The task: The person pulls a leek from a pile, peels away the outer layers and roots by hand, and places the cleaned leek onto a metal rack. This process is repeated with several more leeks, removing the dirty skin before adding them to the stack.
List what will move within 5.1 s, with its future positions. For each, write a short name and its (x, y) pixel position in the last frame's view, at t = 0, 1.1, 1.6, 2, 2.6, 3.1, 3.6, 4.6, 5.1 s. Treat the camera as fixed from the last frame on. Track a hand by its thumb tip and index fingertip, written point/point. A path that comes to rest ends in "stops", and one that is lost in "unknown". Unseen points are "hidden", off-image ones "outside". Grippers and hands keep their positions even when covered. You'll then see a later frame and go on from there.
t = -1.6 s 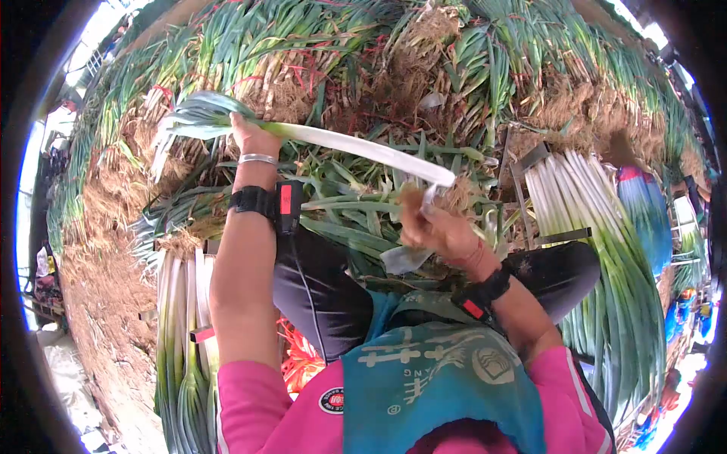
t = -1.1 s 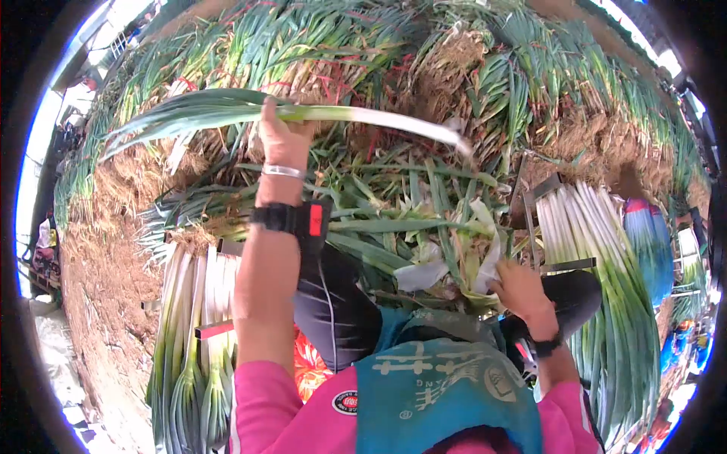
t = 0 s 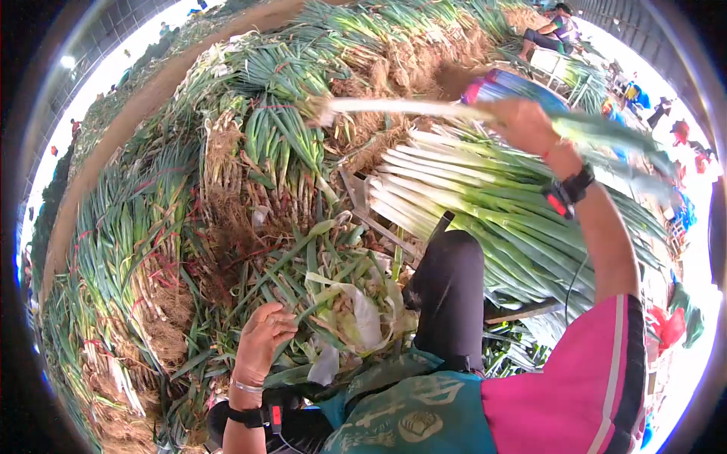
leek: (500, 116) (490, 158) (466, 153) hidden hidden hidden hidden hidden hidden
leek: hidden hidden hidden hidden hidden (267, 180) (268, 185) (261, 331) (284, 351)
left hand: (272, 318)/(280, 307) (282, 299)/(289, 293) (278, 330)/(290, 321) (244, 337)/(252, 325) (204, 296)/(209, 289) (191, 296)/(198, 293) (198, 306)/(204, 300) (254, 334)/(264, 325) (274, 349)/(271, 347)
right hand: (491, 127)/(479, 103) (489, 161)/(487, 146) (451, 140)/(446, 126) (309, 221)/(308, 221) (263, 192)/(261, 190) (259, 197)/(270, 193) (255, 200)/(270, 201) (360, 361)/(353, 343) (363, 372)/(367, 357)

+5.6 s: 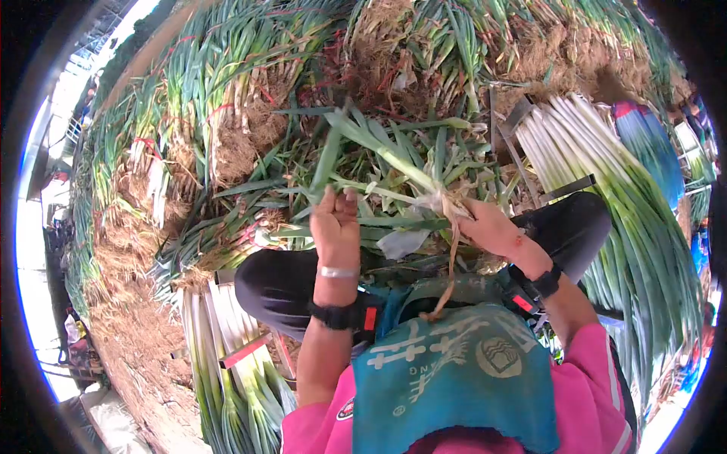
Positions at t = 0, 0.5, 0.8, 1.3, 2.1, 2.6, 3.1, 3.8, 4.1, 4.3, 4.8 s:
leek: (420, 178) (383, 191) (316, 153) (295, 144) (287, 178) (278, 193) (310, 154) (330, 149) (310, 143) (284, 153) (274, 156)
outer leek leaf: hidden hidden (328, 117) (303, 91) (365, 178) (465, 249) hidden hidden hidden hidden hidden
outer leek leaf: hidden hidden hidden hidden hidden (213, 121) (315, 72) (359, 69) (475, 83) (384, 146) (390, 175)
left hand: (324, 189)/(327, 188) (346, 148)/(352, 143) (261, 93)/(265, 80) (267, 107)/(266, 98) (210, 127)/(225, 115) (202, 143)/(212, 140) (266, 79)/(290, 67) (302, 80)/(301, 82) (265, 85)/(269, 93) (226, 94)/(237, 100) (214, 97)/(224, 104)
right hand: (457, 220)/(459, 212) (480, 273)/(470, 243) (379, 175)/(367, 170) (320, 155)/(318, 169) (399, 216)/(400, 224) (516, 251)/(518, 244) (312, 158)/(313, 124) (335, 162)/(329, 143) (386, 163)/(382, 151) (394, 209)/(391, 206) (458, 242)/(460, 236)

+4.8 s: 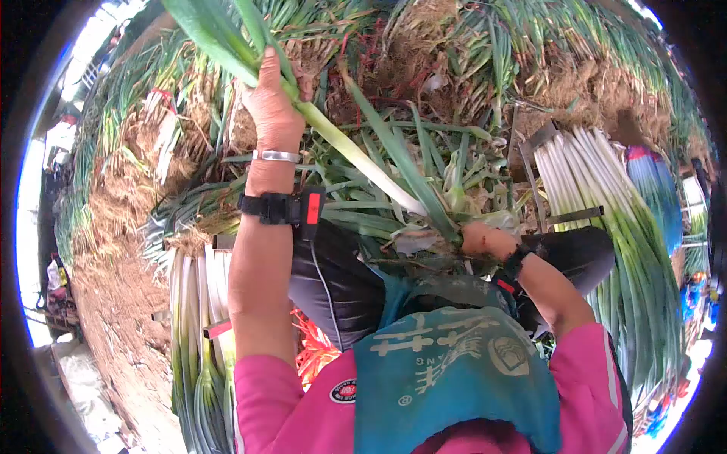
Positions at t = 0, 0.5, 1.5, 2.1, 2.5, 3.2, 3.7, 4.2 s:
leek: (318, 121) (227, 124) (309, 93) (524, 44) hidden (649, 209) (645, 210) (637, 207)
outer leek leaf: (409, 170) (403, 152) (439, 187) (464, 195) (464, 195) (464, 195) (464, 195) hidden
left hand: (272, 46)/(277, 57) (117, 94)/(144, 75) (241, 86)/(257, 91) (415, 78)/(417, 72) (423, 108)/(426, 108) (447, 127)/(448, 127) (460, 132)/(460, 131) (474, 137)/(473, 138)
right hand: (467, 247)/(468, 241) (459, 254)/(466, 248) (496, 204)/(493, 193) (482, 35)/(479, 25) unknown

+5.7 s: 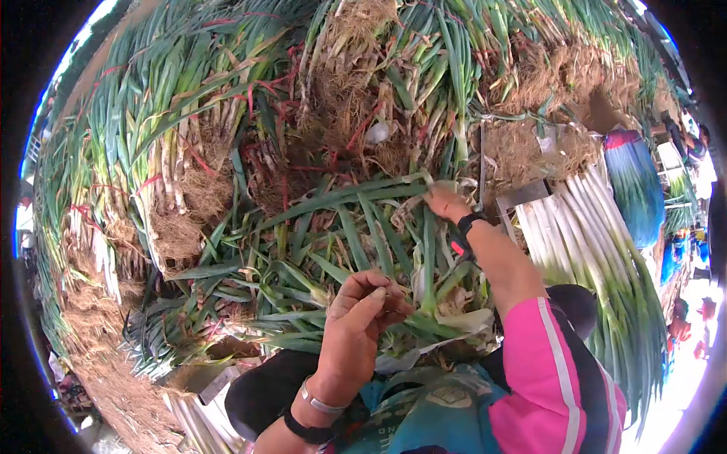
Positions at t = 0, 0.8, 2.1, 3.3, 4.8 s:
leek: hidden hidden (371, 75) (378, 164) (310, 406)
long leek leaf scrap: (358, 193) (324, 147) (324, 147) (324, 147) hidden
leek: hidden hidden hidden (338, 215) (384, 233)
left hand: (381, 291)/(383, 281) (362, 268)/(366, 261) (310, 265)/(315, 256) (324, 390)/(332, 379) (249, 397)/(261, 381)
right hand: (424, 194)/(432, 191) (391, 127)/(390, 131) (342, 84)/(354, 89) (411, 258)/(409, 263) (330, 422)/(316, 368)

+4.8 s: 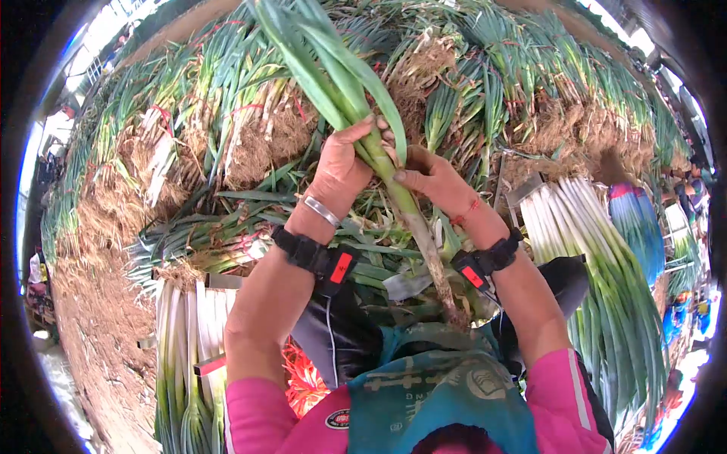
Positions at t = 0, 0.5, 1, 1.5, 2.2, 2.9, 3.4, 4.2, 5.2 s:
leek: (384, 168) (359, 173) (297, 170) (349, 157) (374, 170) (380, 189) (351, 189) (307, 192) (289, 167)
outer leek leaf: (381, 96) (388, 115) (342, 252) hidden hidden hidden hidden hidden hidden
leek leaf with white sheath: hidden hidden hidden hidden (351, 104) (364, 120) (383, 227) (453, 308) (450, 279)
left hand: (372, 117)/(380, 116) (335, 113)/(338, 119) (232, 116)/(260, 119) (304, 96)/(319, 98) (344, 103)/(348, 97) (350, 109)/(358, 103) (331, 122)/(334, 118) (241, 134)/(248, 134) (236, 123)/(243, 125)
right hand: (396, 175)/(392, 157) (410, 210)/(407, 199) (434, 303)/(425, 288) (384, 210)/(387, 177) (402, 219)/(409, 194) (402, 232)/(400, 219) (429, 327)/(416, 314) (501, 357)/(492, 352) (510, 232)/(505, 207)

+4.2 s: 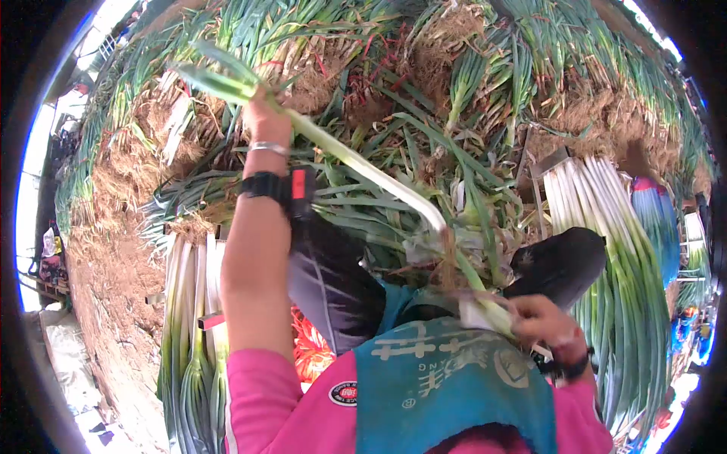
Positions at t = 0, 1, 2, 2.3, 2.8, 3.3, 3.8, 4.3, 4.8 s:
leek: (324, 141) (305, 112) (316, 82) (384, 70) (504, 49) hidden (702, 236) (648, 269) (640, 255)
leek leaf with white sheath: (468, 272) (466, 242) stops
left hand: (258, 83)/(264, 83) (251, 69)/(258, 72) (253, 80)/(265, 75) (345, 70)/(345, 71) (442, 73)/(458, 93) (441, 91)/(452, 92) (457, 109)/(465, 112) (461, 121)/(466, 121) (474, 125)/(478, 127)
right hand: (513, 329)/(504, 322) (533, 194)/(529, 168) (446, 184)/(440, 165) (400, 69)/(391, 59) (527, 41)/(517, 38) unknown

